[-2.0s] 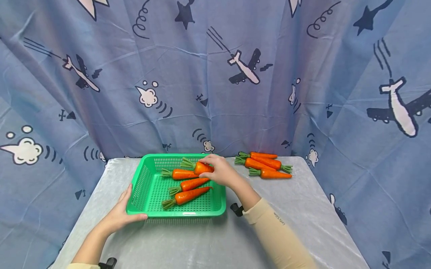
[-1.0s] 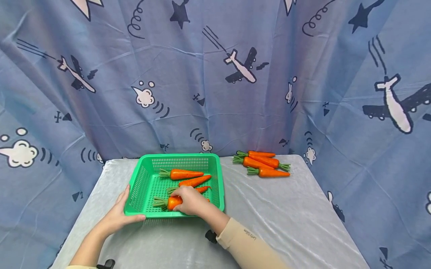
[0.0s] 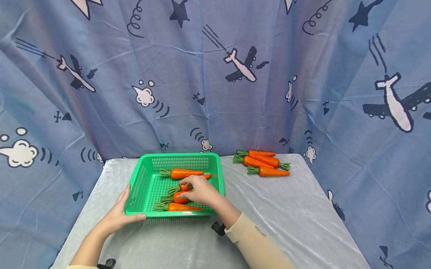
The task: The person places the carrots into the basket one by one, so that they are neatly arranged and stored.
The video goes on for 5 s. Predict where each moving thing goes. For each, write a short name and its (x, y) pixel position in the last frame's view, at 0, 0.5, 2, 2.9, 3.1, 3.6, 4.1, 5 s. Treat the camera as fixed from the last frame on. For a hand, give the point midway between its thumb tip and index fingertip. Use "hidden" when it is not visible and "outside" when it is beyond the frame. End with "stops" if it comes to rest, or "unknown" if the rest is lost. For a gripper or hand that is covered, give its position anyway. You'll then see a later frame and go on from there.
orange toy carrot: (270, 172) (270, 172) (270, 171) (263, 167) (257, 163) (242, 155) (225, 152) (191, 155)
right hand: (186, 190) (208, 174) (268, 170) (262, 164) (256, 160) (241, 153) (225, 150) (192, 155)

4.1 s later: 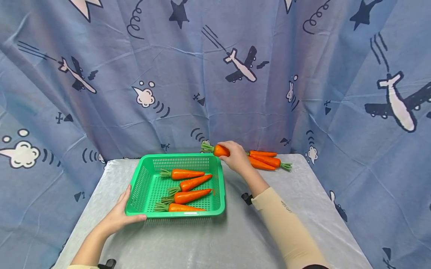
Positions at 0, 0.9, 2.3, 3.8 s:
orange toy carrot: (225, 152) (191, 156) (187, 175) (188, 175)
right hand: (225, 150) (192, 155) (187, 169) (233, 150)

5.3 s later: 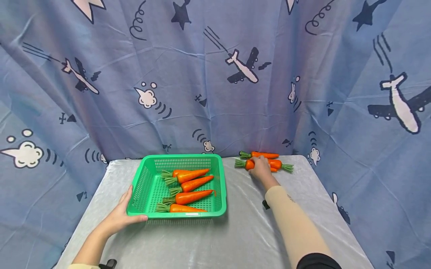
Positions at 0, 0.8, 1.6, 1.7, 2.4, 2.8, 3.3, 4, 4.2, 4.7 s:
orange toy carrot: (257, 166) (253, 165) (238, 150) (236, 149) (220, 147) (207, 149) (191, 158) (190, 179) (189, 181) (189, 185)
right hand: (257, 165) (253, 163) (238, 148) (236, 147) (221, 145) (208, 148) (192, 158) (192, 179) (191, 181) (191, 185)

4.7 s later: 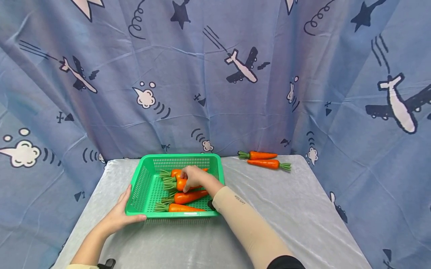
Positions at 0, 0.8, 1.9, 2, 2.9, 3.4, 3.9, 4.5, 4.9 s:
orange toy carrot: (268, 164) (268, 164) (268, 164) (268, 164) (268, 164) (268, 164) (267, 167) (263, 166) (255, 161)
right hand: (190, 185) (193, 170) (231, 155) (235, 155) (266, 163) (272, 165) (272, 166) (265, 165) (258, 160)

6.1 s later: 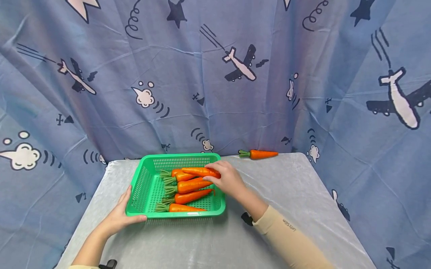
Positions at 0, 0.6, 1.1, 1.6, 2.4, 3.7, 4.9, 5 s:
orange toy carrot: (205, 173) (187, 191) (187, 202) stops
right hand: (212, 173) (193, 191) (195, 201) (197, 191) (228, 161) (263, 157) (257, 155) (255, 155)

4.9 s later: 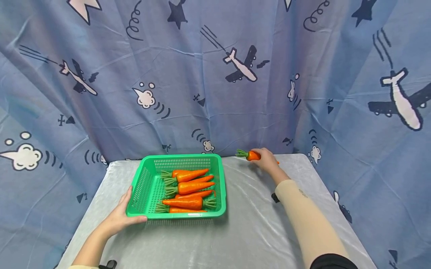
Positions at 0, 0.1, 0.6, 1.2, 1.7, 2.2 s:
orange toy carrot: (259, 157) (257, 156) (243, 156) (216, 161) (197, 166) (192, 176)
right hand: (258, 156) (256, 156) (242, 155) (215, 160) (198, 165) (197, 175)

